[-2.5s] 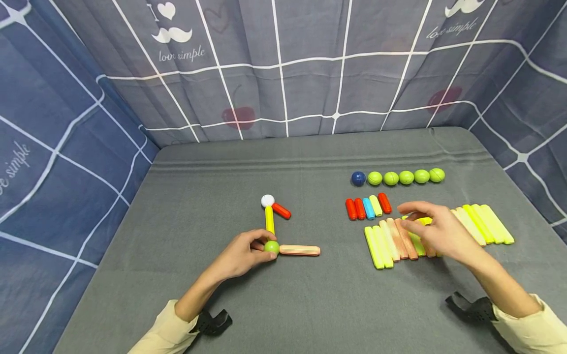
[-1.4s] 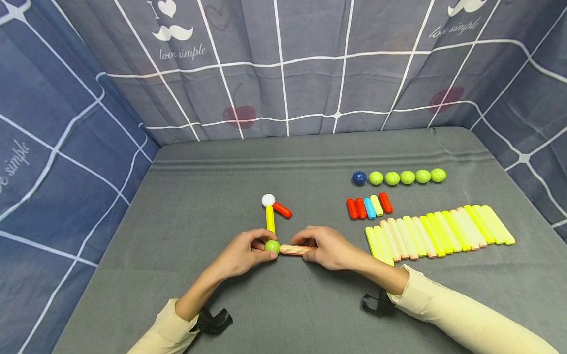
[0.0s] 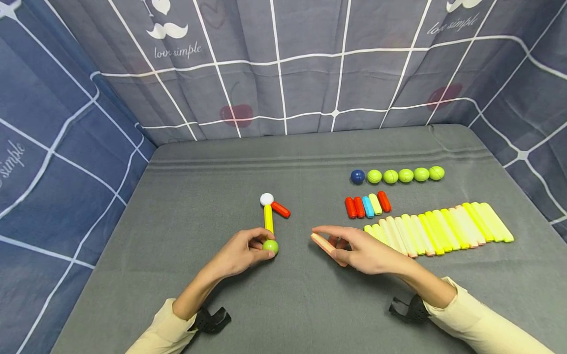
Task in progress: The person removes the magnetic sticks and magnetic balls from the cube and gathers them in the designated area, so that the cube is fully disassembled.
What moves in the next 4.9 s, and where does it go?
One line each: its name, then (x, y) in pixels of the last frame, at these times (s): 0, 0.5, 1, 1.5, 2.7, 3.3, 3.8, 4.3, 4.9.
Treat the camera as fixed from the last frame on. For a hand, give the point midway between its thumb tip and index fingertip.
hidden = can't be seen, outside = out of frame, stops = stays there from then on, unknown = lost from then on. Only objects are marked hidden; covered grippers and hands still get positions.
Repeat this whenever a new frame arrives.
long peach magnetic stick: (329, 249) (359, 242) (363, 243) (364, 246) hidden hidden hidden (363, 247) (363, 247)
short red magnetic stick: (281, 209) (281, 209) (281, 209) (281, 209) (282, 210) (281, 209) (282, 210) (292, 207) (346, 205)
right hand: (321, 245) (353, 239) (359, 238) (359, 239) (283, 210) (276, 210) (276, 210) (286, 207) (341, 203)

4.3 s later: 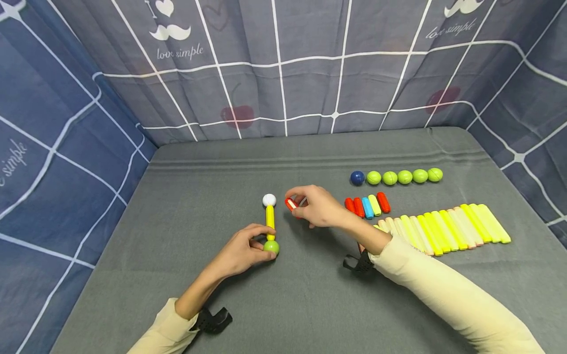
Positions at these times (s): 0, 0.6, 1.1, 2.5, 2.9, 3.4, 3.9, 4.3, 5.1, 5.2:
short red magnetic stick: (292, 207) (346, 205) (387, 202) (392, 203) stops
green magnetic ball: (271, 248) (272, 248) (271, 248) (272, 248) (274, 251) (296, 248) (301, 247) (304, 250) (325, 249) (325, 249)
long yellow magnetic stick: (270, 222) (271, 223) (270, 223) (271, 223) (269, 225) (276, 230) (281, 230) (282, 236) (297, 247) (297, 247)
white magnetic ball: (269, 200) (269, 200) (269, 200) (269, 200) (264, 204) (260, 213) (263, 214) (261, 221) (270, 243) (270, 243)
right hand: (286, 207) (341, 203) (384, 199) (393, 198) (389, 196) (341, 233) (297, 251) (300, 253) (319, 254) (319, 254)

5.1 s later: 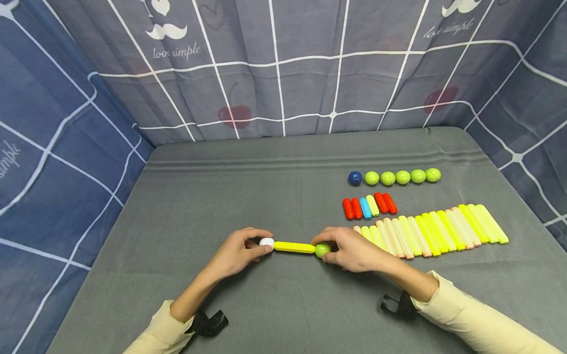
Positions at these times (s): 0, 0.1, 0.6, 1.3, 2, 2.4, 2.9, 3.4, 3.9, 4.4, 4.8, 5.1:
green magnetic ball: (322, 250) (322, 250) (323, 249) (330, 210) (340, 180) stops
long yellow magnetic stick: (294, 248) (294, 248) (294, 247) (294, 244) (294, 245) (294, 245) (294, 245) (294, 243) (293, 244) (310, 243) (326, 243) (331, 246)
right hand: (316, 255) (316, 255) (315, 252) (324, 211) (337, 178) (339, 178) (337, 179) (304, 226) (295, 246) (310, 244) (323, 244) (326, 248)

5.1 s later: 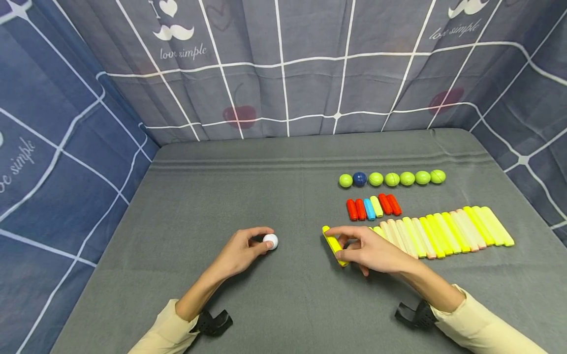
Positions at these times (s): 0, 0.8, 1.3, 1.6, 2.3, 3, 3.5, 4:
long yellow magnetic stick: (335, 246) (354, 244) (353, 248) (356, 247) stops
white magnetic ball: (270, 241) (271, 241) (271, 242) (271, 242) (271, 241) (319, 188) (331, 180) (332, 181)
left hand: (271, 242) (272, 243) (272, 243) (273, 244) (273, 243) (318, 187) (330, 179) (331, 179)
right hand: (330, 248) (347, 246) (345, 251) (349, 250) stops

